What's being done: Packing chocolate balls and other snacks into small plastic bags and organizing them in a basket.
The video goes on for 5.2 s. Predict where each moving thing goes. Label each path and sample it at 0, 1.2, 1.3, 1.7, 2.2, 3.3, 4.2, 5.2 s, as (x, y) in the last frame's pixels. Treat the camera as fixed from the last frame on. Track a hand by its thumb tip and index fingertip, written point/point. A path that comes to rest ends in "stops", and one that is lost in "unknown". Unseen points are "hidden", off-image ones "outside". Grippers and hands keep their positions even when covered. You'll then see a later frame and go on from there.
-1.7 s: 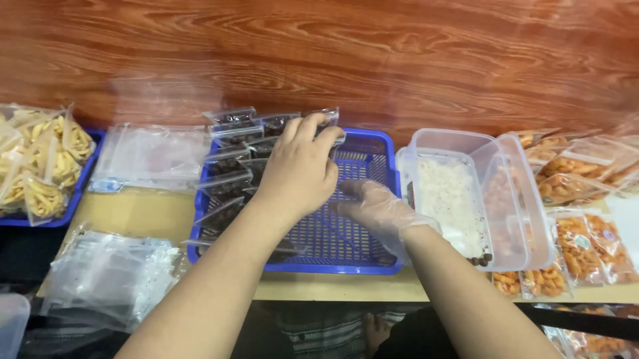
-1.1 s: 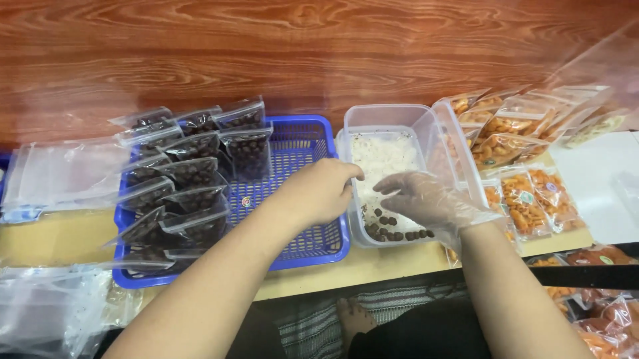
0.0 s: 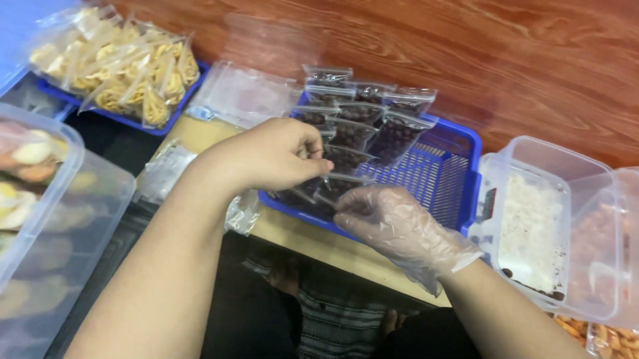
clear zip bag being filled: hidden hidden (222, 197) (222, 205) (222, 205) (255, 183) (503, 146) (548, 193)
left hand: (326, 168)/(312, 175) (212, 190)/(226, 159) (217, 206)/(227, 177) (234, 187)/(231, 179) (225, 196)/(231, 178) (267, 163)/(272, 155) (495, 196)/(503, 74) (577, 256)/(614, 214)
right hand: (339, 214)/(334, 206) (232, 254)/(232, 213) (224, 246)/(231, 207) (226, 235)/(224, 202) (227, 232)/(230, 204) (243, 233)/(249, 190) (510, 182)/(515, 174) (611, 265)/(586, 224)

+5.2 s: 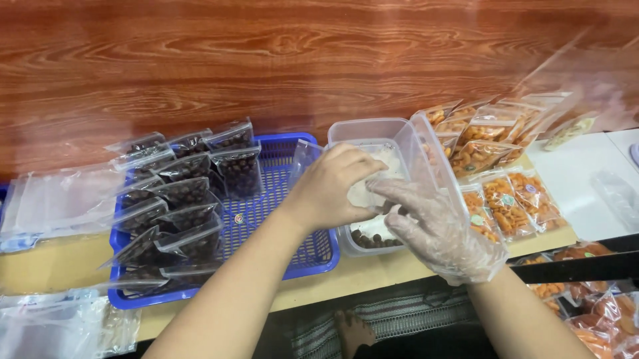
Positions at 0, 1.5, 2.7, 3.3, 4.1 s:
clear zip bag being filled: (334, 175) (348, 180) (353, 166) (350, 169) (350, 164)
left hand: (383, 211)/(386, 167) (351, 206)/(346, 162) (332, 152)/(328, 153) (320, 154)/(323, 154) (325, 145)/(327, 142)
right hand: (384, 215)/(369, 186) (379, 190)/(359, 181) (399, 189)/(382, 174) (389, 189)/(370, 173) (400, 171)/(380, 156)

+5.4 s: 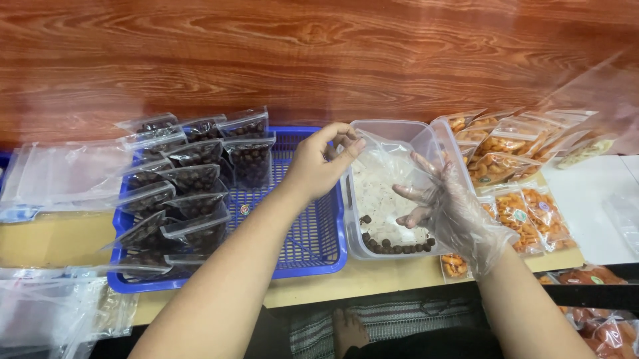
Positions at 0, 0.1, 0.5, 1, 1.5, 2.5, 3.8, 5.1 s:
clear zip bag being filled: (377, 160) (379, 162) (378, 166) (367, 165) (308, 199) (363, 191) (299, 178) (310, 189)
handful of chocolate balls: (393, 246) (393, 246) (393, 246) (393, 246) (393, 246) (391, 242) (383, 239) (399, 185)
left hand: (362, 143)/(356, 138) (364, 143)/(353, 144) (353, 141)/(350, 149) (387, 167)/(371, 131) (389, 239)/(400, 187) (390, 232)/(379, 167) (380, 226)/(385, 175) (401, 220)/(390, 163)
right hand: (450, 158)/(414, 154) (447, 159)/(410, 156) (445, 160)/(407, 157) (414, 178)/(390, 170) (363, 226)/(351, 212) (381, 243)/(375, 228) (366, 247)/(360, 235) (398, 190)/(387, 169)

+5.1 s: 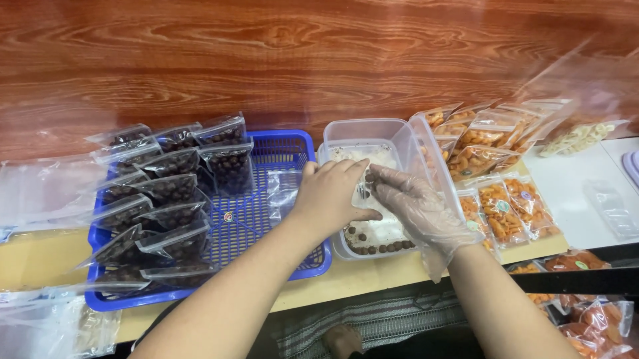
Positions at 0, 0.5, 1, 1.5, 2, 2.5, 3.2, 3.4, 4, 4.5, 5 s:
clear zip bag being filled: (288, 193) (294, 191) (286, 187) (285, 190) (285, 189) (283, 188) (283, 190) (283, 192) (287, 199) (293, 199) (335, 170)
handful of chocolate balls: (368, 185) (361, 187) (283, 189) (283, 191) (282, 192) (283, 190) (280, 191) (282, 193) (284, 201) (291, 200) hidden
left hand: (380, 219)/(366, 162) (385, 221)/(372, 159) (362, 223)/(363, 164) (368, 224)/(364, 163) (369, 224)/(363, 163) (369, 225)/(363, 164) (364, 229)/(361, 169) (364, 229)/(363, 172) (378, 217)/(359, 163) (381, 205)/(361, 154) (366, 186)/(347, 143)
right hand: (374, 189)/(364, 169) (371, 189)/(371, 163) (396, 230)/(390, 215) (373, 243)/(365, 240) (353, 249)/(342, 243) (358, 250)/(349, 247) (367, 201)/(365, 191) (363, 198)/(361, 186) (370, 179)/(367, 157) (378, 172)/(401, 132) (358, 200)/(356, 176)

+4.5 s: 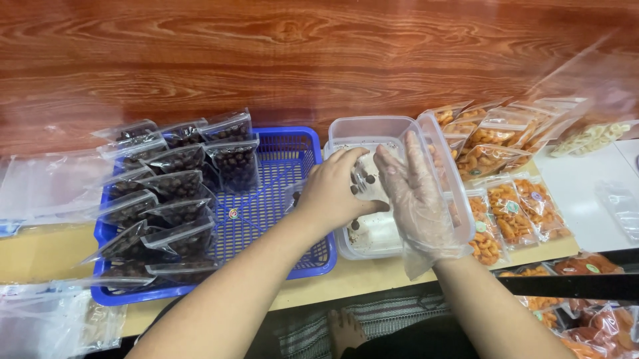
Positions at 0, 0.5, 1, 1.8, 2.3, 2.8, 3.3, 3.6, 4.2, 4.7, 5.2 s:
clear zip bag being filled: (299, 196) (342, 168) (348, 174) (346, 175) (347, 176) (292, 182) (292, 182) (289, 186) (294, 195) (293, 194) (294, 201)
handful of chocolate balls: (297, 198) hidden hidden hidden hidden (293, 182) (292, 182) (289, 186) (293, 196) (292, 195) (293, 202)
left hand: (388, 204)/(368, 152) (373, 185)/(354, 141) (374, 197)/(364, 144) (375, 195)/(364, 145) (376, 201)/(364, 147) (372, 217)/(375, 162) (375, 221)/(371, 158) (378, 230)/(371, 162) (390, 220)/(370, 165) (388, 228)/(373, 169) (392, 220)/(369, 164)
right hand: (386, 171)/(410, 130) (363, 199)/(362, 174) (350, 224)/(338, 214) (365, 239)/(352, 222) (351, 251)/(342, 238) (365, 251)/(348, 239) (357, 251)/(347, 244) (380, 197)/(374, 189) (375, 195)/(371, 179) (378, 201)/(374, 181) (383, 190)/(379, 172)

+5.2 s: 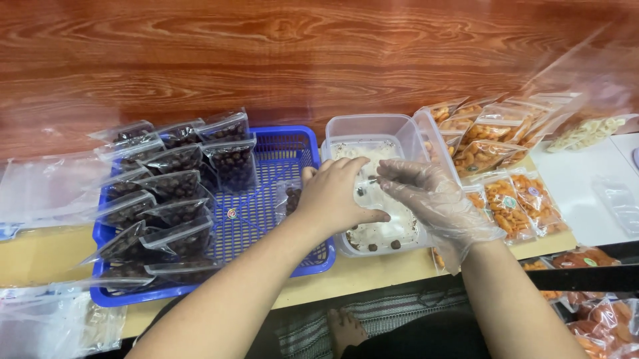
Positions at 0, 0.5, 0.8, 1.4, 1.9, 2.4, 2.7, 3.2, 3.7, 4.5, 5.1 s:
clear zip bag being filled: (293, 198) (291, 193) (294, 192) (351, 182) (350, 182) (350, 183) (351, 184) (351, 182) (348, 183) (289, 198) (322, 188)
handful of chocolate balls: (292, 199) (291, 194) (292, 193) hidden hidden hidden hidden hidden hidden (288, 198) (304, 211)
left hand: (390, 216)/(366, 161) (386, 217)/(367, 159) (386, 214)/(366, 158) (383, 208)/(364, 156) (384, 209)/(365, 157) (385, 210)/(364, 156) (385, 210)/(365, 157) (385, 209)/(364, 157) (381, 210)/(361, 156) (385, 217)/(363, 164) (370, 175)/(356, 144)
right hand: (381, 186)/(377, 168) (378, 182)/(374, 155) (383, 236)/(384, 223) (353, 238)/(346, 221) (352, 251)/(348, 241) (348, 243)/(344, 232) (349, 249)/(346, 230) (358, 231)/(356, 221) (376, 193)/(364, 190) (388, 193)/(370, 172) (371, 175)/(370, 157)

